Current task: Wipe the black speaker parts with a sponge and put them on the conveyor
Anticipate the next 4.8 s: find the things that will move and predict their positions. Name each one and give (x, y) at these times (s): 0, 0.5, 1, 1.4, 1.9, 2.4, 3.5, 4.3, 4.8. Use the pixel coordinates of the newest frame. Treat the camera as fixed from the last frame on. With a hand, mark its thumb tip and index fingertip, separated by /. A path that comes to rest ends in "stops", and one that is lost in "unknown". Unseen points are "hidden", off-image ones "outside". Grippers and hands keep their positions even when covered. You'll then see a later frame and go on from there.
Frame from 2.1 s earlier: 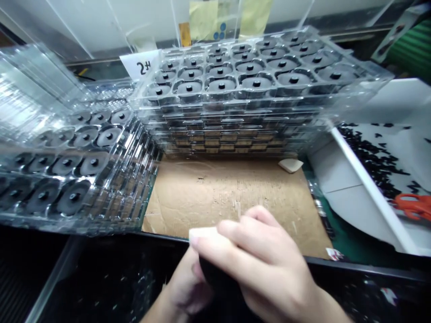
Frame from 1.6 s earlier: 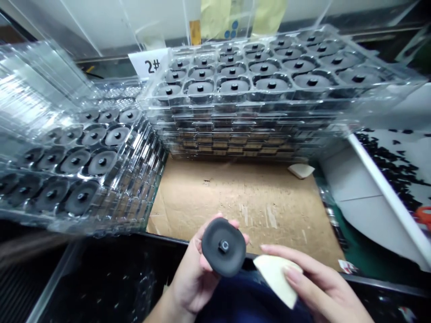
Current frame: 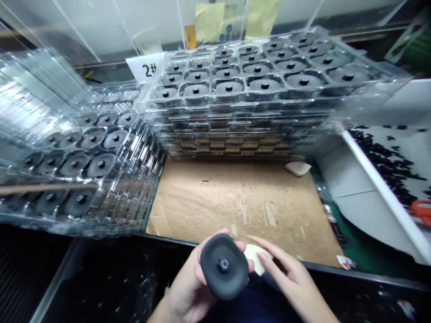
black speaker part: (224, 266) (242, 284) (231, 269) (223, 259) (238, 285) (235, 279) (237, 289) (224, 244) (232, 256)
white wedge sponge: (255, 258) (246, 262) (201, 280) (248, 239) (231, 259) (230, 265) (209, 258) (214, 259) (259, 260)
left hand: (224, 274)/(227, 235) (243, 281)/(251, 255) unknown
right hand: (261, 250)/(251, 238) (251, 266)/(223, 264) (244, 279)/(217, 273) (254, 238)/(245, 229) (245, 275)/(224, 253) (262, 266)/(232, 253) (249, 250)/(220, 247) (235, 269)/(214, 255) (265, 266)/(242, 250)

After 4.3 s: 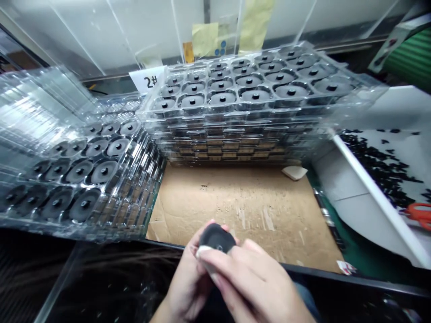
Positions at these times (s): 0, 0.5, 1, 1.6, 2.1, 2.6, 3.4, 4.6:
black speaker part: (218, 246) (225, 257) (221, 257) (216, 257) (231, 249) (236, 279) (231, 261) (231, 262)
white wedge sponge: (206, 257) (248, 259) (240, 239) (235, 227) (240, 229) stops
left hand: (212, 256)/(215, 227) (212, 271)/(222, 231) unknown
right hand: (227, 269)/(207, 255) (256, 266)/(235, 251) (236, 251)/(213, 247) (251, 235)/(239, 231) (262, 244)/(255, 231) (248, 290)/(240, 280) (259, 275)/(250, 269) (254, 269)/(260, 268)

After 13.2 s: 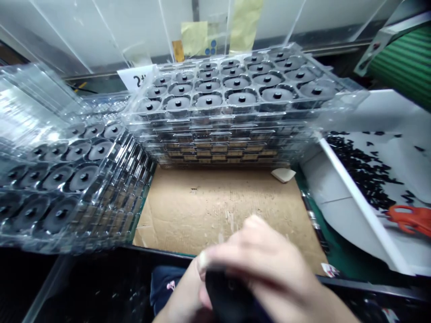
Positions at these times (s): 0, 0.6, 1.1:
black speaker part: (228, 291) (216, 248) (214, 257)
white wedge sponge: (203, 261) (248, 244) (249, 249)
left hand: (220, 282)/(236, 256) (199, 254)/(209, 224) (198, 267)/(205, 229)
right hand: (234, 266)/(213, 264) (249, 253)/(242, 235) (250, 249)/(245, 241)

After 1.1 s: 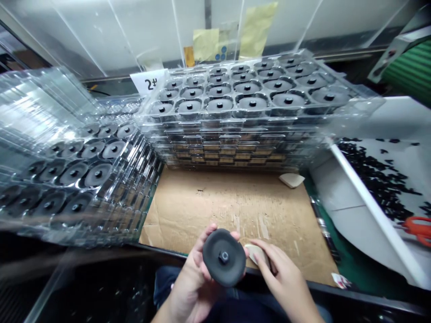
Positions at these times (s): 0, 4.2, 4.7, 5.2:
white wedge sponge: (255, 253) (243, 238) stops

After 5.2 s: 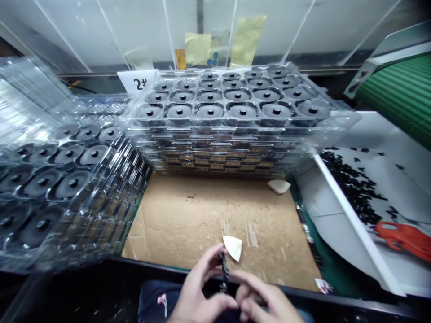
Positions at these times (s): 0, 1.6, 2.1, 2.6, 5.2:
white wedge sponge: (233, 247) hidden (209, 281) (236, 240) (246, 239)
black speaker part: (224, 272) (222, 292) (222, 293) (222, 295) (216, 280)
left hand: (235, 301)/(220, 246) (222, 297)/(219, 254) unknown

